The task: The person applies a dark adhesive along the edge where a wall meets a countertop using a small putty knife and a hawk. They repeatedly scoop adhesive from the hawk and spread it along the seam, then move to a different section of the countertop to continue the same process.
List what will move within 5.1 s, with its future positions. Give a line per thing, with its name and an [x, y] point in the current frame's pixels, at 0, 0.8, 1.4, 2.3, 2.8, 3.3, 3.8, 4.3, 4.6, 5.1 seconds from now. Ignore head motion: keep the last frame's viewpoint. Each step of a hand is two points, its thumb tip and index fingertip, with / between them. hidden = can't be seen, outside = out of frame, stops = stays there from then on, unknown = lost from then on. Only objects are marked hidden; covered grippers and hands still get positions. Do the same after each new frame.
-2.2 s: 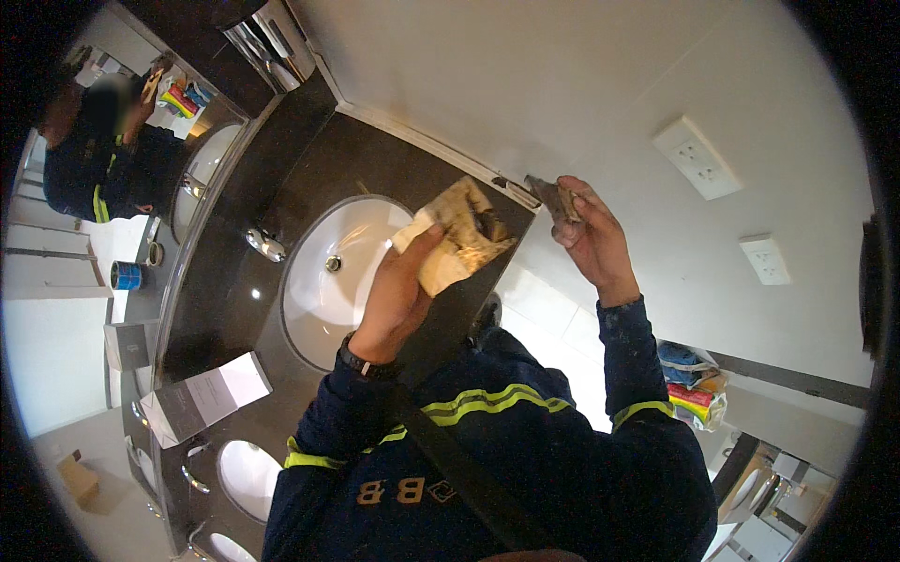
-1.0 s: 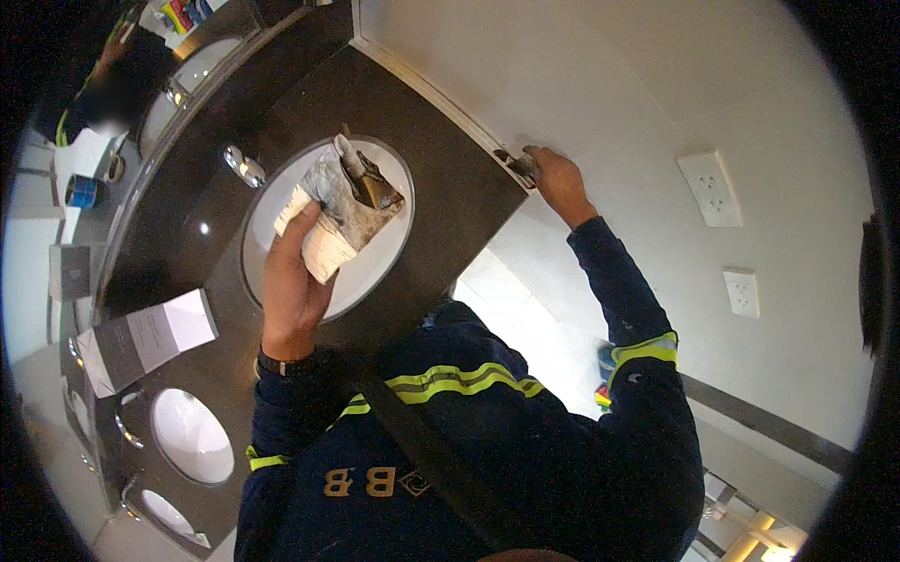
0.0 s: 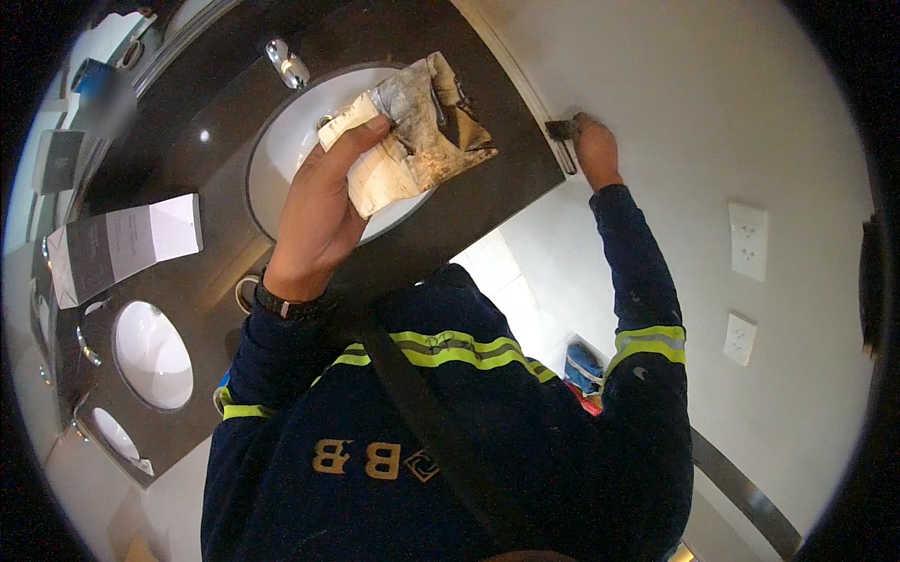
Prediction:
wide putty scraper with pale wooden handle (hawk): [405, 135] [405, 139] [409, 139] [402, 143] [396, 142] [387, 141] [390, 140] [512, 149] [601, 185] [593, 166]
small putty knife: [564, 129] [569, 128] [563, 148] [558, 143] [556, 146] [557, 150] [560, 154] [621, 180] [626, 200] [642, 192]
left hand: [370, 124]/[391, 109] [373, 132]/[389, 114] [376, 126]/[397, 114] [377, 127]/[394, 115] [400, 157]/[378, 119] [386, 148]/[372, 119] [367, 130]/[378, 115] [501, 190]/[504, 132] [594, 162]/[598, 160] [587, 202]/[588, 138]
right hand: [576, 129]/[577, 121] [582, 130]/[581, 120] [579, 160]/[580, 149] [564, 153]/[572, 146] [561, 161]/[570, 156] [566, 172]/[574, 167] [571, 182]/[578, 178] [637, 209]/[628, 186] [648, 222]/[632, 186] [655, 222]/[659, 193]

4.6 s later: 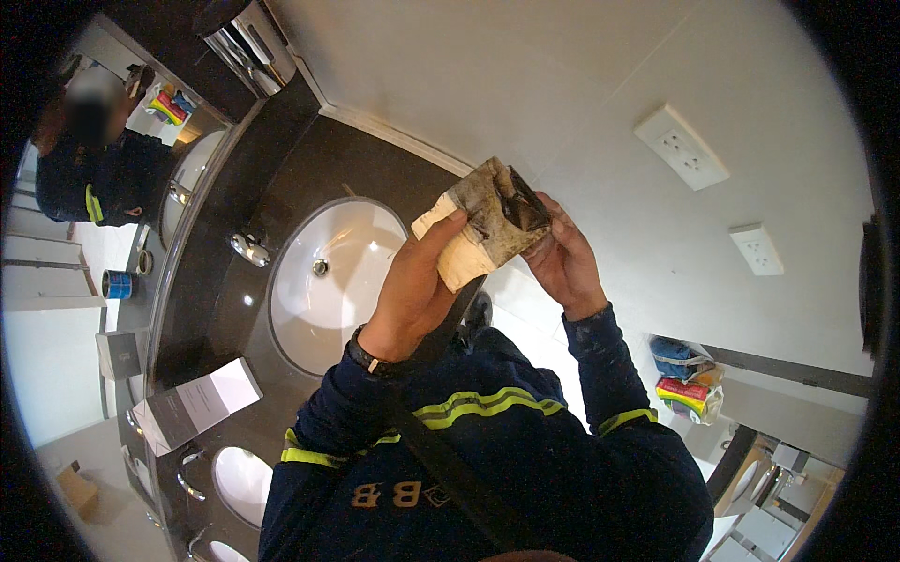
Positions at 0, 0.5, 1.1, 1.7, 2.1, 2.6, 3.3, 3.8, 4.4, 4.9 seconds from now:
wide putty scraper with pale wooden handle (hawk): [481, 223] [448, 220] [404, 201] [321, 214] [348, 231] [344, 210] [414, 261] [421, 240] [453, 250] [392, 221]
small putty knife: [529, 214] [547, 193] [542, 192] [523, 210] [496, 187] [468, 212] [540, 176] [481, 202] [522, 212] [535, 187]
left hand: [453, 214]/[472, 202] [456, 254]/[434, 200] [379, 196]/[393, 183] [298, 223]/[307, 197] [311, 228]/[329, 213] [312, 244]/[321, 214] [404, 271]/[403, 243] [382, 242]/[400, 209] [412, 245]/[433, 217] [366, 239]/[373, 213]
right hand: [558, 219]/[532, 195] [574, 210]/[568, 179] [564, 222]/[551, 208] [558, 217]/[534, 215] [535, 211]/[518, 178] [500, 224]/[485, 220] [573, 205]/[549, 184] [530, 241]/[500, 207] [543, 177]/[502, 186] [559, 192]/[541, 193]

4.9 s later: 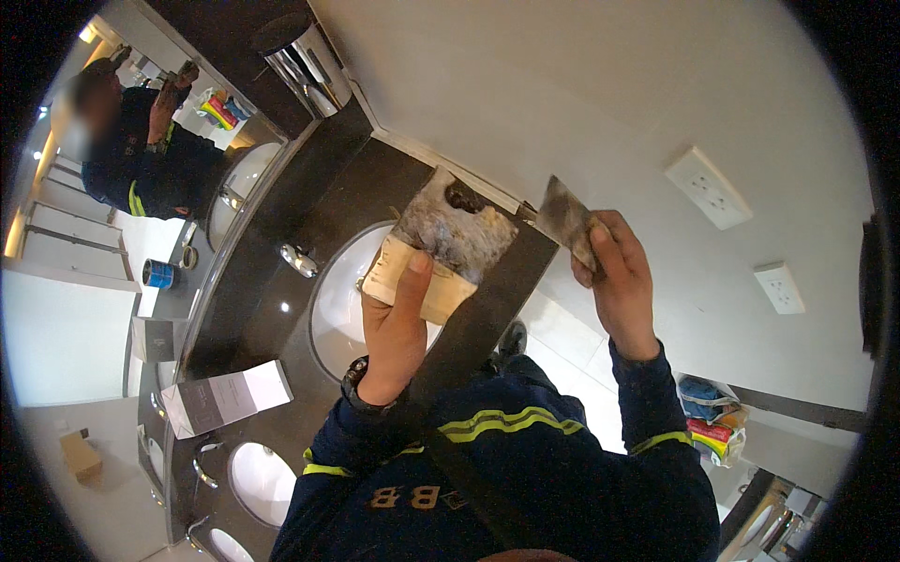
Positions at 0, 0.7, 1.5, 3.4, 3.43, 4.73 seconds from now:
wide putty scraper with pale wooden handle (hawk): [439, 247] [449, 286] [423, 286] [382, 301] stops
small putty knife: [570, 223] [589, 211] [567, 258] [541, 230] [543, 231] [531, 219]
left hand: [415, 262]/[422, 239] [441, 297]/[443, 273] [401, 288]/[411, 279] [360, 301]/[372, 294] stops
right hand: [591, 229]/[575, 229] [616, 223]/[594, 216] [559, 274]/[568, 263] [526, 246]/[547, 233] [526, 246]/[547, 233] [517, 236]/[534, 224]

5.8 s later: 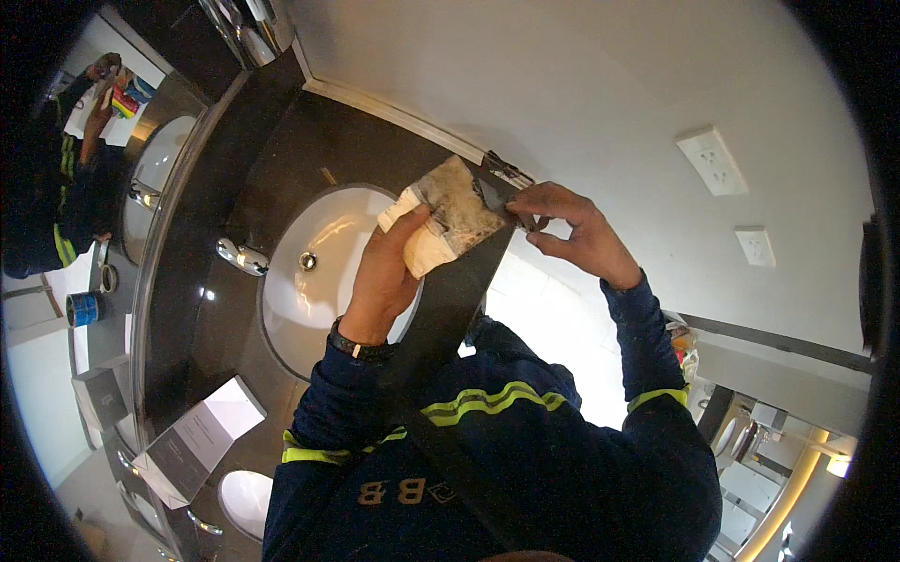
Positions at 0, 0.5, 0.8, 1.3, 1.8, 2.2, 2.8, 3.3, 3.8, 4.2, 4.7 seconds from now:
wide putty scraper with pale wooden handle (hawk): [442, 215] [359, 256] [355, 268] [356, 267] [358, 272] [359, 275] [354, 278] [353, 279] [354, 277] [364, 270] [423, 261]
small putty knife: [506, 205] [499, 172] [492, 169] [500, 173] [487, 160] [493, 163] [506, 169] [517, 176] [532, 186] [558, 202] [530, 210]
left hand: [424, 216]/[429, 198] [357, 280]/[344, 253] [344, 285]/[335, 257] [340, 282]/[334, 254] [358, 304]/[336, 262] [331, 279]/[340, 261] [341, 293]/[332, 265] [360, 310]/[335, 267] [351, 294]/[338, 272] [374, 302]/[347, 266] [433, 297]/[408, 254]
right hand: [531, 240]/[516, 208] [520, 179]/[511, 170] [510, 174]/[500, 166] [515, 179]/[519, 177] [499, 171]/[495, 165] [510, 175]/[509, 172] [519, 184]/[522, 182] [534, 192]/[537, 192] [546, 197]/[549, 197] [572, 219]/[564, 204] [532, 227]/[537, 213]

